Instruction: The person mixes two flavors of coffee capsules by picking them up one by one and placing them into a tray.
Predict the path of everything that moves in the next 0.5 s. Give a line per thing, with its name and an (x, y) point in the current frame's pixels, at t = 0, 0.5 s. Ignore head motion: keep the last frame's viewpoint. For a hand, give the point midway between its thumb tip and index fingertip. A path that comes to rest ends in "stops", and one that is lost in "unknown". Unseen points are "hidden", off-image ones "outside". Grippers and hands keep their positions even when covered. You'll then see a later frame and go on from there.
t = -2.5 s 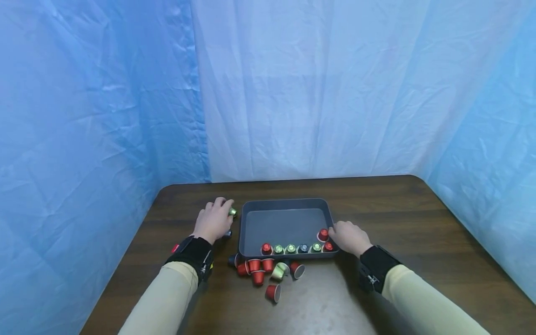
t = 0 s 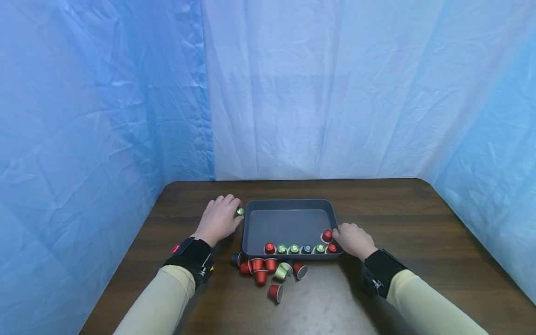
green coffee capsule: (240, 212) (251, 213)
left hand: (240, 212) (251, 213)

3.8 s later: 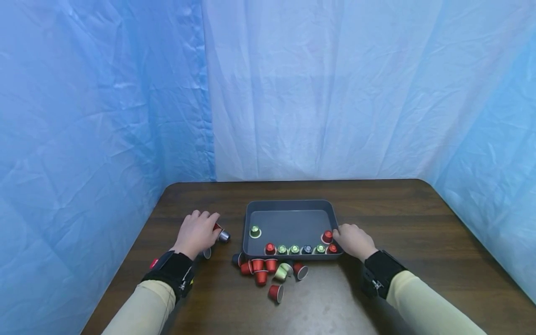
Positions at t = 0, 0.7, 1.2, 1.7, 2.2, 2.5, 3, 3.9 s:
red coffee capsule: (217, 227) (215, 232) (216, 228) (219, 220) (219, 218) (220, 218) (221, 220) (232, 219)
left hand: (219, 224) (216, 231) (217, 227) (220, 217) (219, 219) (220, 219) (221, 220) (233, 219)

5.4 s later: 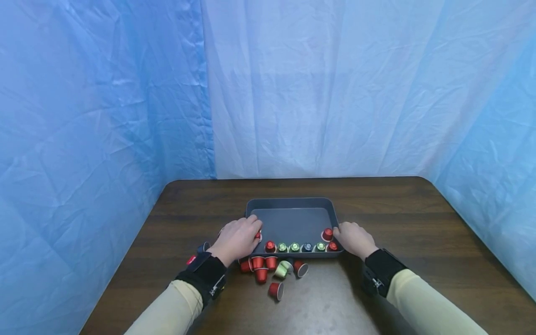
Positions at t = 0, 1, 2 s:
left hand: (258, 235) (256, 237) (249, 222)

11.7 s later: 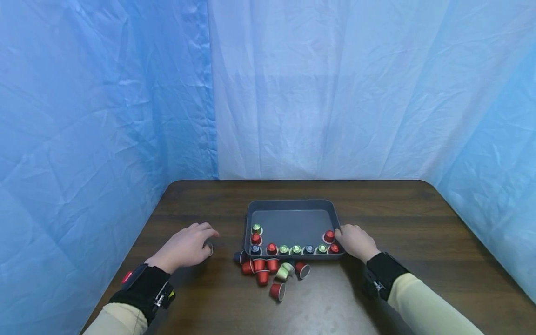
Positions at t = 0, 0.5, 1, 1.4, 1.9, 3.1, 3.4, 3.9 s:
dark blue coffee capsule: (209, 248) (205, 249) (205, 250) (206, 249) (208, 243) (216, 233) (224, 229) (242, 226)
left hand: (212, 241) (207, 248) (208, 250) (208, 249) (211, 242) (218, 233) (227, 230) (244, 229)

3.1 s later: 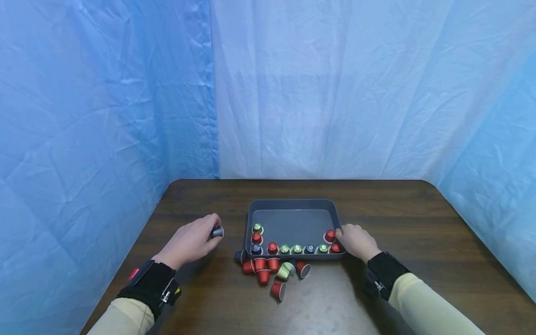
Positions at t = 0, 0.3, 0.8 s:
dark blue coffee capsule: (217, 233) (225, 228) (243, 225)
left hand: (219, 233) (227, 230) (245, 228)

